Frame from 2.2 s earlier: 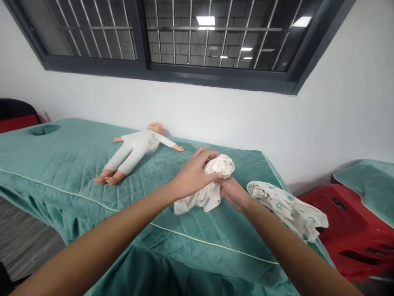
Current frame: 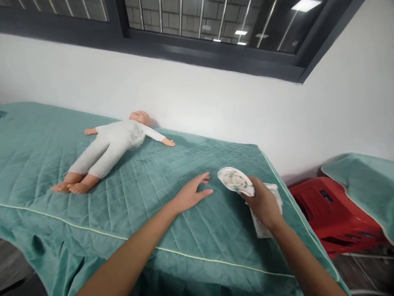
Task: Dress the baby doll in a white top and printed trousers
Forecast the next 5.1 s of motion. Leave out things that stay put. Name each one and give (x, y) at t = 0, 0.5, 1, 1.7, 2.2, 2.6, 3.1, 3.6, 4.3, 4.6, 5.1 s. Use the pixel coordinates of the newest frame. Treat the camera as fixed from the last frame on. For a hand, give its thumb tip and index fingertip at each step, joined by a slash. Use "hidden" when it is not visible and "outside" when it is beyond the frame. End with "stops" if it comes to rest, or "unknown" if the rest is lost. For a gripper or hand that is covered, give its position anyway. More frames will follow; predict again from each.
white printed baby top: (249, 193) (196, 171) (188, 177) (194, 183) (196, 184) (194, 182) (210, 172) (212, 180) (205, 180) (197, 185) (197, 181)
printed baby trousers: (257, 201) (201, 176) (222, 166) (238, 183) (265, 196) (280, 203) stops
left hand: (211, 189)/(210, 173) (188, 170)/(187, 163) (172, 161)/(179, 160) (180, 165)/(181, 160) (182, 165)/(181, 160) (202, 153)/(199, 151) (179, 138)/(190, 134) (186, 133)/(196, 131) (168, 141)/(163, 145) (176, 158)/(176, 156) (188, 163)/(183, 155)
right hand: (243, 190)/(243, 179) (189, 178)/(189, 168) (239, 161)/(241, 158) (237, 182)/(245, 174) unknown

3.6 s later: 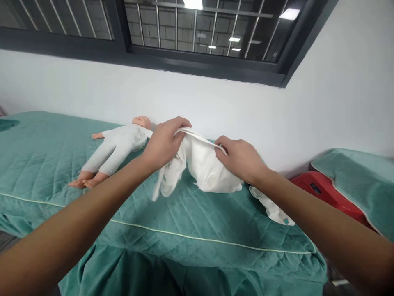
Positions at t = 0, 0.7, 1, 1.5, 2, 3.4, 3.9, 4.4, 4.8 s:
white printed baby top: (200, 163) (199, 168) (194, 179) (195, 177) (195, 170) stops
left hand: (182, 132)/(190, 130) (167, 140)/(163, 144) (175, 156)/(175, 155) (186, 161)/(181, 154) (189, 153)/(184, 147) (189, 150)/(185, 149) (190, 162)/(187, 156) (146, 161)/(153, 152) (148, 147)/(148, 147)
right hand: (221, 149)/(217, 148) (252, 149)/(240, 147) (218, 160)/(213, 154) (201, 163)/(210, 157) (202, 155)/(208, 150) (199, 156)/(202, 151) (193, 161)/(196, 154) (191, 179)/(192, 169) (178, 151)/(183, 149)

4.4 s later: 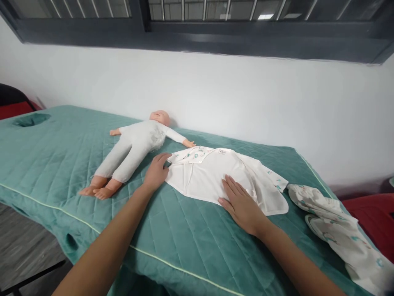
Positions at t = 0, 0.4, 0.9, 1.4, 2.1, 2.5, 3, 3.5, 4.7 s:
left hand: (164, 166)/(172, 155) (166, 148)/(165, 148) (187, 165)/(186, 158) (194, 149)/(187, 155) (200, 155)/(201, 150) (197, 158)/(201, 153) (216, 166)/(218, 162) (212, 158)/(208, 149) (128, 159)/(134, 146)
right hand: (219, 197)/(220, 181) (201, 155)/(206, 152) (201, 152)/(203, 147) (202, 154)/(201, 145) (249, 163)/(251, 162) (258, 159)/(257, 153) (222, 165)/(231, 158) (222, 165)/(229, 157) (175, 177)/(180, 156)

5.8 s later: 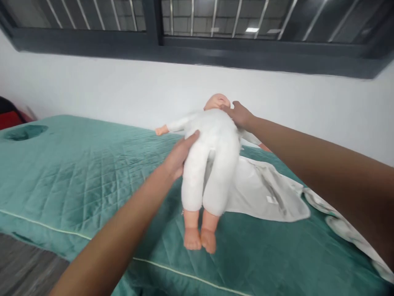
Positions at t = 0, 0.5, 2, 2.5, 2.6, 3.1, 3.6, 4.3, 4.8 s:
baby doll with white cloth body: (213, 136) (247, 166) (260, 174) (262, 174) (263, 174) (259, 175) (254, 174) (245, 172) (245, 173)
white printed baby top: (255, 189) (255, 189) (228, 188) (228, 187) (229, 187) (228, 187) (228, 186) (245, 183) (247, 175)
left hand: (201, 130)/(206, 133) (238, 164)/(237, 164) (206, 159)/(206, 158) (202, 158)/(203, 157) (203, 159)/(205, 158) (210, 158)/(211, 161) (209, 167)/(205, 166) (239, 153)/(239, 154) (254, 170)/(249, 162)
right hand: (220, 103)/(233, 103) (250, 141)/(256, 140) (221, 160)/(227, 159) (221, 163)/(227, 160) (221, 163)/(226, 161) (217, 160)/(222, 156) (276, 168)/(278, 175) (265, 167)/(263, 169) (262, 169)/(258, 169)

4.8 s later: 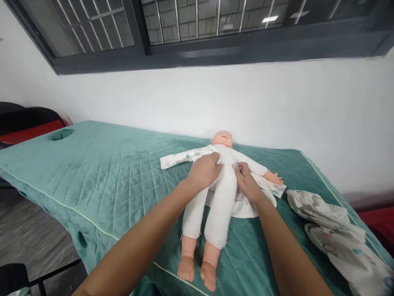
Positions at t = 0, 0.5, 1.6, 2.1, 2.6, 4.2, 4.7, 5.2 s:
baby doll with white cloth body: (220, 169) (218, 169) (219, 170) (218, 169) (218, 170) (210, 164) (211, 165) (213, 168)
white printed baby top: (206, 169) (206, 169) (203, 173) (202, 170) (201, 176) (247, 186) (244, 181) (241, 175)
left hand: (220, 164)/(219, 158) (201, 183)/(201, 184) (211, 143)/(213, 142) (214, 144)/(216, 146) (237, 145)/(238, 146) (249, 165)/(253, 163) (249, 172)/(248, 173) (231, 156)/(229, 157)
right hand: (233, 165)/(235, 166) (233, 165)/(235, 168) (233, 164)/(235, 167) (231, 166)/(235, 168) (230, 165)/(232, 166) (275, 163)/(274, 169) unknown

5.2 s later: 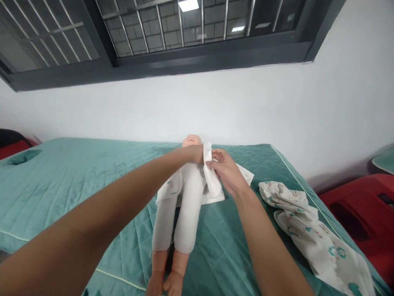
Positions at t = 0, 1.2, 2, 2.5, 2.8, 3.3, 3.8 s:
baby doll with white cloth body: (187, 171) (175, 180) (175, 180) (175, 180) (175, 180) (186, 178) (194, 168)
white printed baby top: (211, 174) (182, 172) (186, 174) (185, 178) (184, 179) (189, 177) (195, 167)
left hand: (206, 157)/(205, 159) (161, 189)/(166, 182) (162, 201)/(166, 193) (157, 209)/(158, 208) (153, 204)/(154, 208) (171, 164)/(180, 165) (180, 153)/(188, 154)
right hand: (208, 162)/(210, 153) (186, 184)/(185, 166) (211, 198)/(214, 194) (220, 208)/(220, 204) (224, 208)/(225, 201) (209, 162)/(201, 166) (213, 155)/(204, 157)

